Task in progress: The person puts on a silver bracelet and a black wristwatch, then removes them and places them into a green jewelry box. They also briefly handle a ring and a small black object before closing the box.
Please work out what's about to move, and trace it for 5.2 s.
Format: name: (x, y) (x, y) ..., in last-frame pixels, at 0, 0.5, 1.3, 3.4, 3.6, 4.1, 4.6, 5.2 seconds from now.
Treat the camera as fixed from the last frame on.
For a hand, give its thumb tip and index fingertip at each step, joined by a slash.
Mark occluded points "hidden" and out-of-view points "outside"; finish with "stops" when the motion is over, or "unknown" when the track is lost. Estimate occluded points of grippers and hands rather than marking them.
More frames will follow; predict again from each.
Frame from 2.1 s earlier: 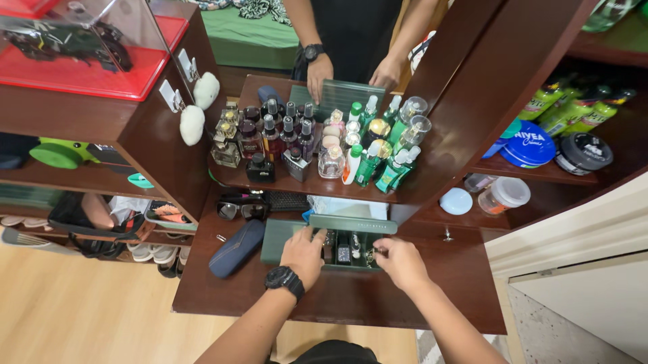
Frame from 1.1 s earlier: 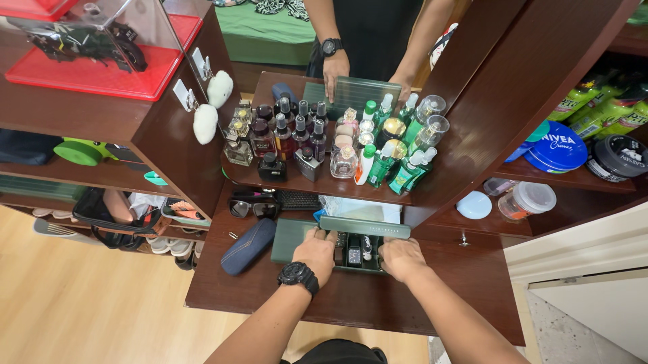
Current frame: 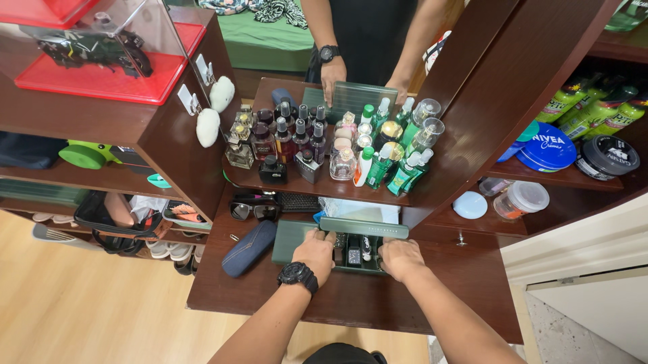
black wristwatch: (297, 275) (270, 294) hidden hidden (312, 269) (315, 283) (328, 290) (331, 286)
left hand: (330, 263)/(333, 233) (318, 244)/(315, 244) unknown

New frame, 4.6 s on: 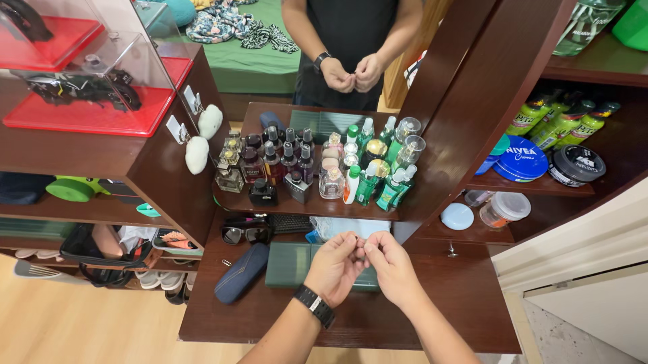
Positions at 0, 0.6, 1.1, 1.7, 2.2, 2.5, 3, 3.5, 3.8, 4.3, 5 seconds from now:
green jewelry box: (316, 266) (316, 266) (316, 266) (316, 266) (316, 266) (316, 266) (316, 266) (316, 266) (316, 266) (332, 264) (338, 256)
black wristwatch: (315, 304) (318, 301) (319, 299) (322, 301) (323, 302) (324, 304) (328, 307) (324, 304) (315, 294) (296, 275) (280, 259)
small black ring: hidden (365, 246) (366, 244) (365, 243) (364, 242) (363, 242) (370, 236) (372, 239) (378, 237) (384, 256) hidden
left hand: (351, 235)/(356, 240) (359, 236)/(364, 238) (359, 235)/(364, 237) (362, 236)/(363, 238) (364, 238)/(367, 240) (357, 233)/(359, 234) (366, 238)/(368, 238) (366, 240)/(363, 243) (372, 247)/(364, 238) (324, 283)/(347, 247) (335, 238)/(322, 218)
right hand: (368, 246)/(366, 251) (372, 243)/(370, 248) (371, 242)/(369, 247) (372, 240)/(370, 246) (372, 241)/(370, 247) (370, 241)/(365, 240) (373, 241)/(369, 236) (374, 243)/(371, 241) (383, 239)/(378, 242) (388, 261)/(384, 264) (397, 268)/(396, 269)

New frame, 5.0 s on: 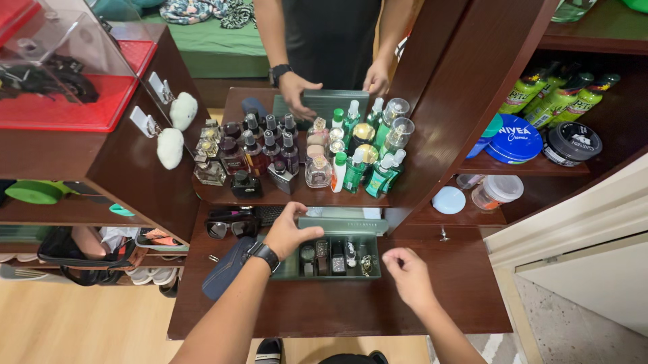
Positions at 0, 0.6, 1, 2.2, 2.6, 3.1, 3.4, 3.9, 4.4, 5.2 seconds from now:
green jewelry box: (324, 251) (326, 246) (326, 242) (318, 249) (313, 269) (302, 297) stops
black wristwatch: (264, 256) (282, 252) (281, 252) (259, 288) (272, 283) (276, 286) (292, 263) (308, 214) (294, 233) (302, 238)
left hand: (321, 231)/(307, 210) (319, 202)/(302, 201) (318, 201)/(308, 204) (311, 263)/(312, 250) (320, 270)/(318, 255) (321, 271)/(323, 252) (320, 202)/(324, 200) (334, 156)/(340, 159) (328, 175)/(331, 179) (348, 188)/(348, 190)
right hand: (386, 258)/(386, 258) (371, 250)/(372, 249) (369, 248)/(370, 249) (399, 227)/(396, 230) (351, 259)/(352, 248) (354, 273)/(353, 257) (340, 259)/(341, 248) (311, 241)/(322, 223) (309, 254)/(322, 241) (319, 262)/(335, 256)

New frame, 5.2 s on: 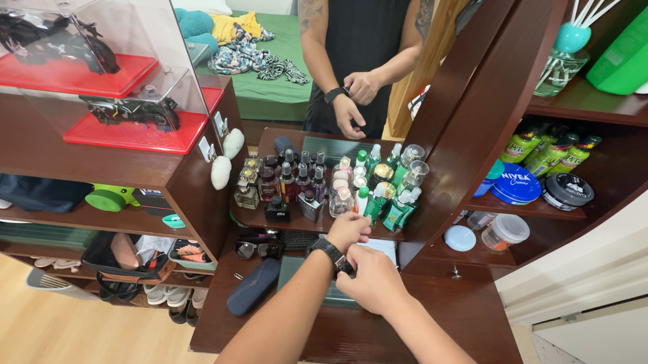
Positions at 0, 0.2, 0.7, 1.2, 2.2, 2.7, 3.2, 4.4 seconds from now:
left hand: (368, 219)/(367, 221) (375, 224)/(372, 226) (378, 219)/(380, 225) (379, 229)/(383, 238) (375, 226)/(379, 230) (379, 222)/(380, 231) (385, 225)/(384, 234) (388, 243)/(389, 250)
right hand: (344, 276)/(358, 272) (349, 279)/(361, 276) (353, 274)/(349, 259) (355, 274)/(342, 260) (342, 251)/(353, 253) (338, 267)/(342, 252) (349, 257)/(347, 249) (357, 257)/(353, 252)

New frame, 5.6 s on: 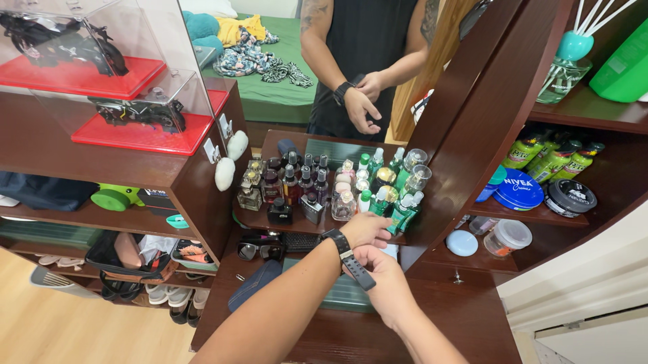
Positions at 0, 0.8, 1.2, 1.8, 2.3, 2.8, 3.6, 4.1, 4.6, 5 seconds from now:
black wristwatch: (343, 253) (343, 245) (354, 234) (341, 256) (345, 257) (346, 253) (354, 252) (349, 256) (349, 260) (347, 265)
left hand: (389, 220)/(385, 224) (363, 188)/(371, 201) (381, 223)/(380, 217) (332, 234)/(340, 223) (335, 233)/(341, 223) (340, 232)/(346, 224) (351, 244)/(352, 231) (352, 236)/(352, 226) (345, 217)/(352, 225) (345, 226)/(352, 233)
right hand: (345, 265)/(346, 264) (368, 269)/(364, 265) (381, 249)/(374, 248) (378, 233)/(371, 233) (379, 232)/(374, 230) (376, 230)/(371, 220) (364, 237)/(360, 226) (361, 232)/(352, 229) (353, 219)/(351, 217) (356, 218)/(354, 220)

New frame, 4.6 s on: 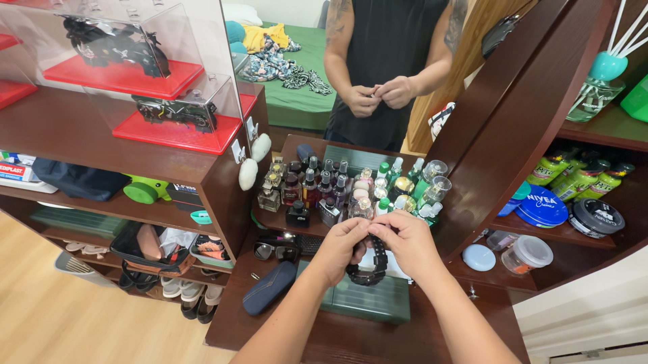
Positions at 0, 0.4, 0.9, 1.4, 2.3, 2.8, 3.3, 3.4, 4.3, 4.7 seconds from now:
black wristwatch: (368, 268) (365, 272) (372, 246) (374, 255) (378, 255) (382, 254) (383, 254) (384, 253) (379, 261) (379, 267)
left hand: (366, 225)/(372, 233) (365, 233)/(372, 241) (362, 226)/(364, 223) (365, 232)/(369, 226) (370, 236)/(372, 222) (364, 231)/(370, 210) (370, 232)/(373, 215) (373, 236)/(378, 217) (371, 241)/(378, 235) (379, 251)/(385, 242)
right hand: (374, 227)/(372, 225) (376, 227)/(375, 228) (375, 239)/(372, 228) (378, 243)/(374, 235) (386, 242)/(388, 229) (380, 243)/(379, 234) (379, 244)/(376, 234) (381, 244)/(383, 232) (388, 247)/(389, 236) (388, 244)/(386, 241)

